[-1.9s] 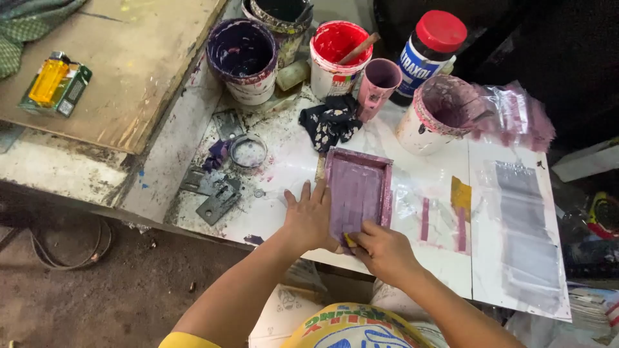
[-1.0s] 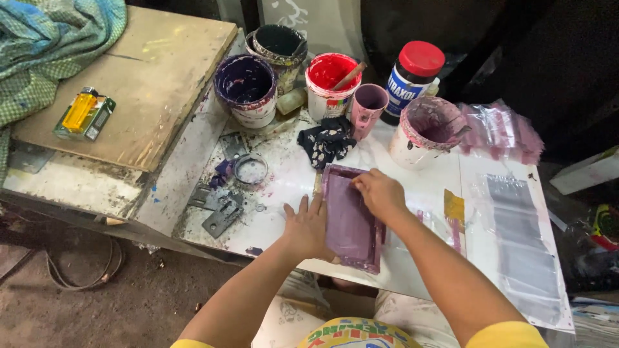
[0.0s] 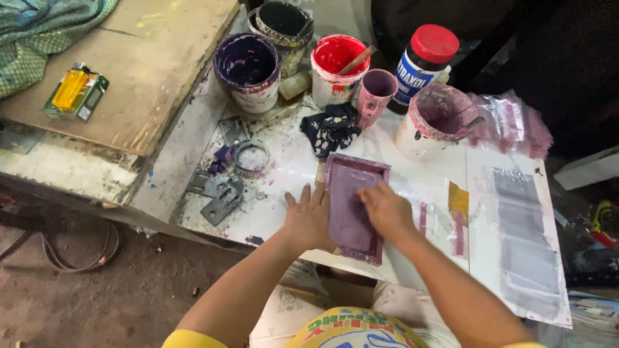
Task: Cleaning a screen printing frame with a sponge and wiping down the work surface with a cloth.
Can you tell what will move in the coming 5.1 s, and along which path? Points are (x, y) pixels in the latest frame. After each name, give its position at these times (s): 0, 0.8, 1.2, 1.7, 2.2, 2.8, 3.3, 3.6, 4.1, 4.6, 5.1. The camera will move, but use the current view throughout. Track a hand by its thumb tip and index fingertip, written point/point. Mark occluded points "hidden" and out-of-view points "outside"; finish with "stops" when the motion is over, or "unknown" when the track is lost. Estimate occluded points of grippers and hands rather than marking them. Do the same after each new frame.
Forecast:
purple screen printing frame: (355, 207) (355, 207) (355, 207) (355, 207) (355, 207) (355, 207) (355, 207) (355, 207) (354, 205) (353, 201) (271, 163)
small yellow sponge squeegee: hidden (345, 246) (352, 245) (352, 245) (352, 245) (352, 245) (352, 245) (352, 245) (352, 245) (342, 243) (267, 206)
left hand: (338, 252)/(326, 194) (340, 251)/(325, 187) (332, 225)/(328, 188) (317, 210)/(289, 183) (321, 211)/(290, 188) (319, 211)/(291, 187) (301, 204)/(293, 198) (330, 200)/(313, 199) (330, 206)/(318, 208) (323, 202)/(318, 208) (241, 169)/(234, 180)
right hand: (361, 196)/(366, 196) (351, 254)/(349, 249) (367, 274)/(369, 254) (461, 312)/(459, 294) (460, 319)/(467, 301) (485, 288)/(502, 271) (466, 259)/(478, 243) (463, 258)/(476, 244) (458, 259)/(471, 248) (458, 254)/(472, 249) (455, 254)/(473, 248)

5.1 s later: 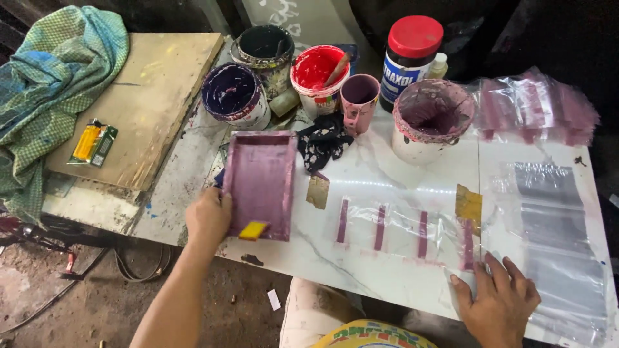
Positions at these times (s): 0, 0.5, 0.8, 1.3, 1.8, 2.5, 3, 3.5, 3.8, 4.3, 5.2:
small yellow sponge squeegee: (253, 230) (262, 221) stops
clear plastic sheet with purple stripes: (402, 231) (402, 231) (402, 231) (403, 236) (440, 214) (530, 252) (574, 130) (571, 89) (526, 104) stops
left hand: (226, 197)/(221, 207) (246, 187)/(228, 182) (336, 215)/(323, 219) (355, 215)/(349, 220) (426, 214)/(422, 219) (445, 220)/(435, 221) (515, 112)/(506, 118) (503, 62)/(493, 61) (475, 48)/(471, 37) (420, 157)/(416, 141) (335, 173)/(338, 167)
right hand: (455, 275)/(477, 267) (458, 276)/(478, 266) (459, 279)/(477, 266) (469, 285)/(482, 268) (379, 289)/(368, 261) (595, 331)/(616, 265) outside outside outside outside (482, 320)/(470, 298)

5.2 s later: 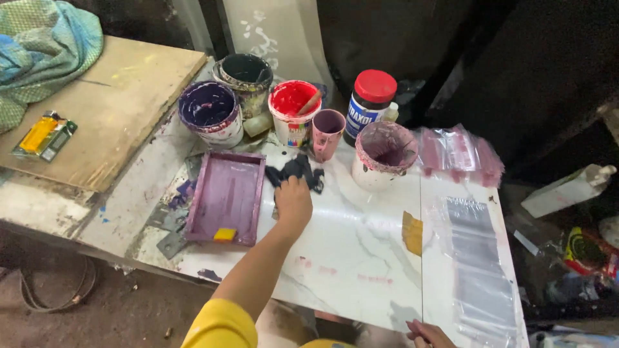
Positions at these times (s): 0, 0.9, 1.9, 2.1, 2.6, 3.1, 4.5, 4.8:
black patterned cloth: (295, 174) (353, 295) (380, 293) (398, 292) (324, 260) (356, 266) (373, 258) (293, 258)
left hand: (298, 196)/(302, 191) (305, 256)/(302, 236) (302, 252)/(289, 233) (298, 248)/(282, 230) (329, 278)/(320, 242) (359, 248)/(357, 250) (268, 272)/(259, 237) (276, 276)/(264, 235)
right hand: (421, 340)/(412, 319) (370, 306)/(365, 297) (382, 319)/(381, 282) (405, 305)/(404, 281) (333, 251)/(327, 256) (358, 271)/(346, 252) (358, 288)/(362, 257) (282, 294)/(275, 268)

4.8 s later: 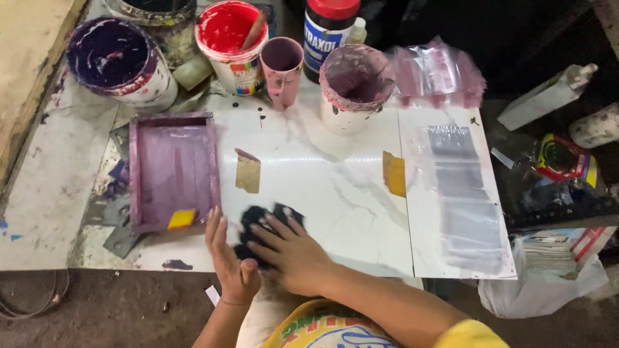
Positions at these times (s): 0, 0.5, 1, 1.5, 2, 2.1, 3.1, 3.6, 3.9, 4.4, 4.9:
black patterned cloth: (268, 232) (396, 243) (327, 244) (366, 203) (327, 159) (345, 159) (330, 177) (334, 226) (323, 162) (350, 246) (279, 171)
left hand: (248, 266)/(224, 219) (272, 248)/(254, 215) (286, 242)/(260, 210) (308, 241)/(287, 204) (310, 241)/(283, 201) (311, 240)/(285, 201) (337, 196)/(333, 164) (317, 241)/(303, 206) (305, 173)/(304, 144) (342, 268)/(339, 228) (296, 194)/(272, 171)
right hand: (263, 271)/(251, 244) (367, 273)/(386, 235) (310, 283)/(308, 242) (342, 231)/(353, 196) (308, 186)/(315, 155) (320, 181)/(332, 151) (359, 217)/(360, 192) (329, 254)/(336, 217) (314, 183)/(319, 154) (352, 287)/(355, 242) (266, 174)/(267, 158)

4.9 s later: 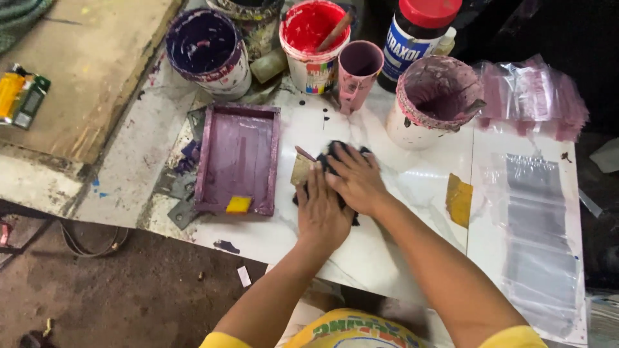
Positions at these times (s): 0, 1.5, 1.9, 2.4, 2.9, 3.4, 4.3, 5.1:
black patterned cloth: (339, 174) (426, 276) (391, 214) (364, 172) (398, 271) (404, 185) (434, 281) (356, 190)
left hand: (353, 201)/(331, 172) (421, 308)/(423, 261) (394, 234)/(386, 195) (361, 188)/(354, 158) (392, 296)/(394, 256) (400, 200)/(401, 168) (427, 304)/(436, 262) (354, 204)/(348, 175)
right hand: (325, 175)/(327, 158) (424, 303)/(433, 272) (396, 235)/(399, 203) (368, 189)/(368, 160) (389, 301)/(403, 266) (392, 201)/(410, 177) (412, 317)/(440, 280) (360, 199)/(357, 174)

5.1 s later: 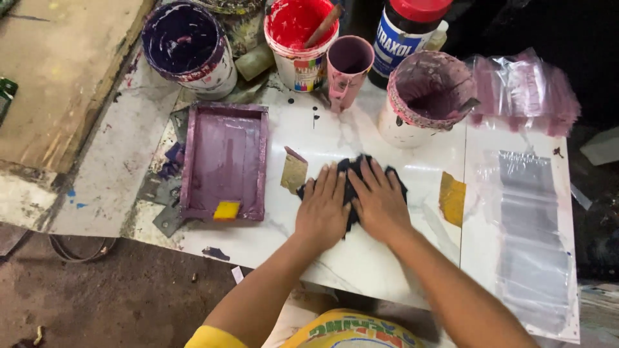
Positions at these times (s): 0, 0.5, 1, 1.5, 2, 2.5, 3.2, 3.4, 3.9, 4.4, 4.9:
black patterned cloth: (350, 191) (356, 253) (383, 252) (385, 247) (402, 257) (320, 149) (302, 102) stops
left hand: (349, 206)/(342, 176) (354, 267)/(352, 233) (382, 224)/(370, 232) (382, 234)/(407, 229) (409, 263)/(402, 233) (304, 135)/(301, 137) (306, 119)/(304, 99) (302, 123)/(301, 94) (366, 220)/(340, 184) (391, 261)/(370, 209) (368, 246)/(356, 208)
right hand: (355, 200)/(351, 174) (366, 258)/(360, 243) (390, 313)/(367, 248) (384, 283)/(388, 236) (422, 240)/(387, 228) (419, 295)/(391, 270) (456, 327)/(436, 291) (465, 329)/(444, 298) (546, 324)/(524, 320) (518, 309)/(503, 307) (428, 273)/(433, 244)

